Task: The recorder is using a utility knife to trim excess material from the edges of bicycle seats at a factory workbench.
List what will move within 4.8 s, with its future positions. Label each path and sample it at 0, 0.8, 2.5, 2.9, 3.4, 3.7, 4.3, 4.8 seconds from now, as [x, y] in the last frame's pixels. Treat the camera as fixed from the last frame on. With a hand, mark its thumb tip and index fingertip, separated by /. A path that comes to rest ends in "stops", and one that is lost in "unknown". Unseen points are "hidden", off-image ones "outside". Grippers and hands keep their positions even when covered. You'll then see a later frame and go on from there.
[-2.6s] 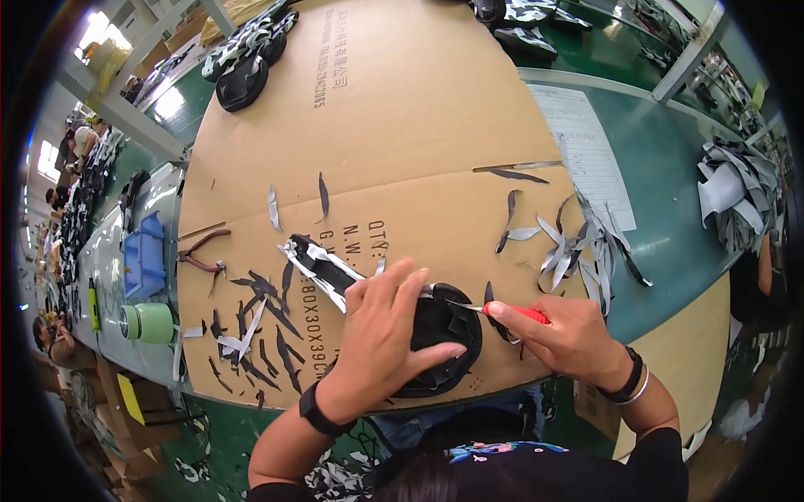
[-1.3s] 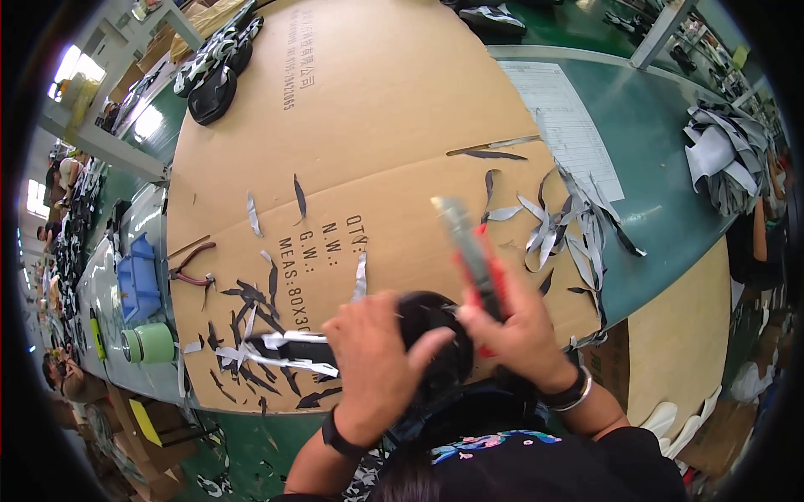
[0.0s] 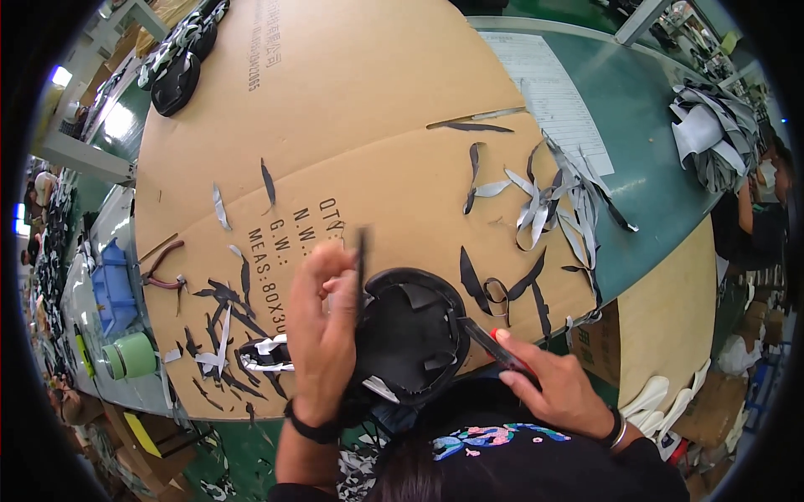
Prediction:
red utility knife: [500, 350] [475, 365] [541, 242] [549, 263] [540, 297] [536, 264] [499, 308] [491, 294]
black and white bicycle seat: [387, 339] [381, 363] [301, 167] hidden hidden hidden hidden hidden
black and white bicycle seat: outside outside outside outside outside outside [378, 331] [378, 331]
left hand: [354, 275]/[343, 256] [377, 366]/[351, 355] [298, 208]/[318, 224] [422, 38]/[421, 53] outside outside [434, 386]/[400, 337] [442, 339]/[404, 282]
right hand: [506, 382]/[503, 326] [480, 392]/[476, 341] [513, 287]/[524, 245] [529, 280]/[544, 257] [505, 308]/[514, 299] [515, 288]/[531, 259] [502, 328]/[500, 284] [524, 301]/[468, 300]

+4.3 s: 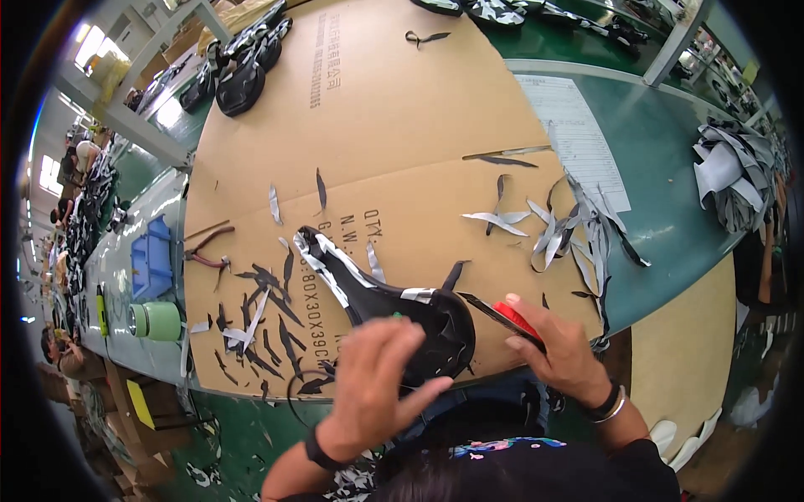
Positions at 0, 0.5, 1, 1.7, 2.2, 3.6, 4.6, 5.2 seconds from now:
red utility knife: [509, 319] [503, 306] [497, 354] [490, 278] [500, 331] [482, 344] [475, 315] [673, 212]
black and white bicycle seat: [400, 320] [398, 326] [397, 324] [408, 344] [421, 339] [396, 340] [428, 385] [370, 187]
left hand: [442, 385]/[417, 330] [455, 344]/[427, 289] [456, 346]/[426, 296] [457, 330]/[435, 297] [443, 331]/[438, 326] [387, 340]/[385, 322] [424, 399]/[398, 387] [344, 180]/[356, 165]
right hand: [511, 339]/[511, 295] [533, 317]/[482, 307] [501, 379]/[502, 338] [480, 316]/[486, 276] [512, 355]/[486, 317] [488, 366]/[480, 319] [476, 346]/[490, 291] [655, 224]/[670, 197]

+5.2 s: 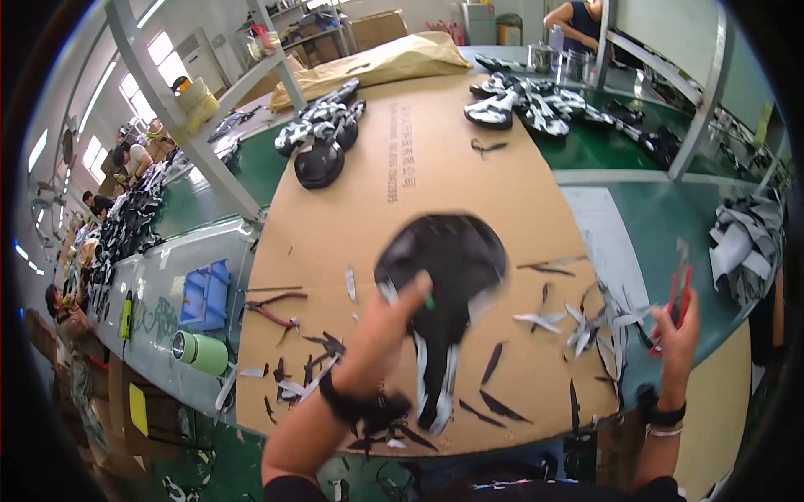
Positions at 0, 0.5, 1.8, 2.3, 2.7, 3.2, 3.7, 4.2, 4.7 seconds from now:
red utility knife: [677, 299] [579, 364] [533, 401] [538, 427] [526, 447] [501, 385] [518, 377] [546, 397] [535, 438]
black and white bicycle seat: [492, 109] [492, 109] [464, 400] [465, 415] [461, 426] [457, 427] [472, 424] [485, 411] [484, 405]
gray strip of trimmed material: hidden hidden hidden hidden hidden hidden hidden [483, 399] [420, 385]
left hand: [419, 280]/[425, 266] [439, 116]/[437, 128] [482, 464]/[474, 450] [490, 435]/[484, 386] [488, 438]/[477, 396] [489, 430]/[477, 396] [503, 406]/[503, 384] [494, 395]/[492, 392] [399, 367]/[406, 373]
right hand: [661, 312]/[676, 286] [564, 380]/[572, 366] [534, 422]/[535, 394] [538, 439]/[523, 414] [532, 471]/[534, 435] [505, 409]/[510, 377] [516, 402]/[523, 371] [545, 417]/[529, 385] [540, 462]/[543, 422]

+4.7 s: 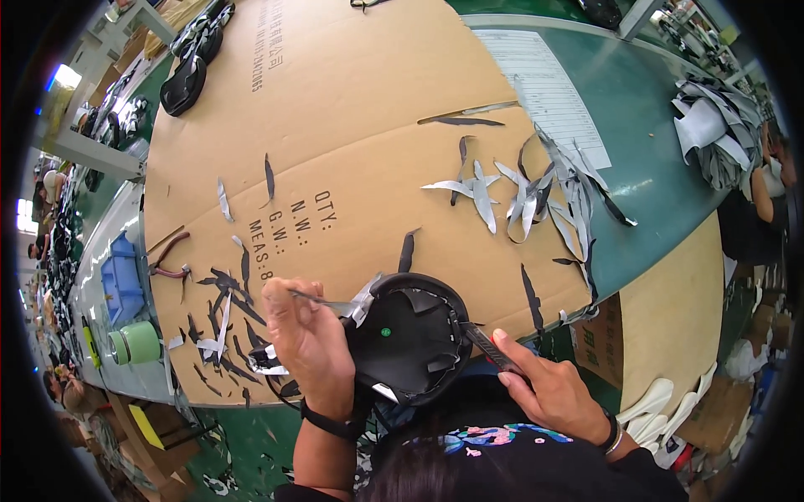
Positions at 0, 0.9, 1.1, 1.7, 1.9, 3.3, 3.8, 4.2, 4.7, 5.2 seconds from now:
red utility knife: [494, 351] [461, 354] [470, 375] [456, 274] [581, 160] [572, 251] [562, 232] [568, 240] [500, 316] [429, 376]
black and white bicycle seat: [396, 339] [373, 354] [382, 365] [410, 337] [445, 274] hidden hidden hidden hidden hidden
black and white bicycle seat: outside outside outside outside outside outside outside [263, 301] [289, 303] [289, 303]
gray strip of trimmed material: [333, 304] [304, 168] stops
left hand: [288, 293]/[301, 298] [361, 351]/[342, 330] [378, 375]/[350, 371] [426, 391]/[398, 361] [417, 358]/[397, 327] outside outside [333, 339]/[314, 300] [459, 363]/[455, 355] [422, 460]/[386, 355]
right hand: [506, 381]/[500, 331] [468, 376]/[461, 327] [476, 404]/[474, 355] [454, 305]/[465, 245] [558, 198]/[590, 144] [537, 264]/[549, 247] [537, 257]/[553, 229] [544, 272]/[550, 221] [493, 360]/[473, 291] [437, 416]/[387, 364]

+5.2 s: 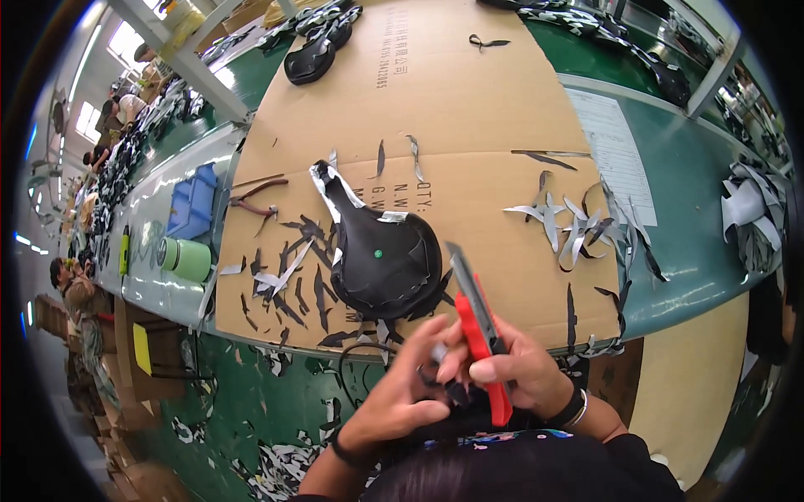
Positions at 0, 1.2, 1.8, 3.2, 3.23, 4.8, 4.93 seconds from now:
red utility knife: [480, 333] [494, 270] [527, 307] [497, 260] [513, 249] [519, 313] [506, 318]
black and white bicycle seat: [378, 252] [378, 252] [428, 299] [446, 330] [451, 327] [441, 307] [436, 311]
left hand: [448, 412]/[440, 321] [342, 367]/[329, 344] [469, 321]/[441, 267] [471, 323]/[438, 293] [471, 319]/[436, 292] [431, 304]/[429, 278] [431, 308]/[427, 285]
right hand: [479, 367]/[446, 319] [482, 293]/[490, 264] [530, 324]/[523, 279] [503, 296]/[507, 248] [510, 289]/[516, 242] [534, 341]/[524, 295] [517, 351]/[511, 304]

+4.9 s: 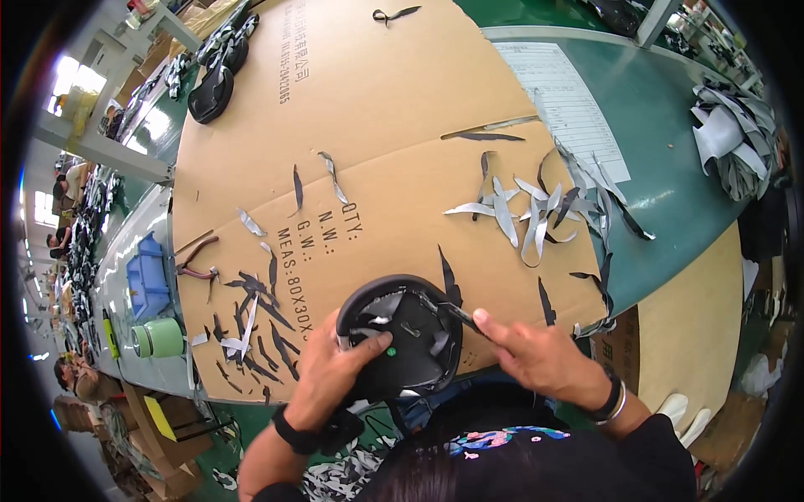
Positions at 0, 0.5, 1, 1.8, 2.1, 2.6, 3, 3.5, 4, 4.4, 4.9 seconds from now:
red utility knife: [475, 325] [495, 390] [488, 284] [582, 189] [605, 145] [654, 51] [600, 22] [627, 30] [518, 318] [503, 298] [466, 278]
black and white bicycle seat: [396, 339] [404, 370] [445, 327] hidden hidden hidden hidden hidden hidden hidden hidden
black and white bicycle seat: [619, 15] [619, 15] [619, 15] [619, 15] [619, 15] [619, 15] [600, 6] [606, 16] [456, 243] [377, 325] [379, 324]
left hand: [388, 340]/[379, 311] [402, 385]/[371, 373] [435, 402]/[422, 383] [183, 105]/[179, 90] [579, 144]/[573, 137] [501, 128]/[530, 130] [434, 126]/[426, 138] [419, 138]/[430, 129] [403, 262]/[428, 255] [365, 321]/[300, 297] [440, 331]/[397, 279]
right hand: [496, 354]/[475, 312] [501, 419]/[502, 370] [485, 312]/[492, 266] [556, 220]/[568, 181] [571, 175]/[586, 145] [645, 44]/[643, 42] [594, 10]/[600, 14] [624, 16]/[627, 19] [495, 355]/[468, 315] [506, 319]/[498, 264] [505, 287]/[444, 289]

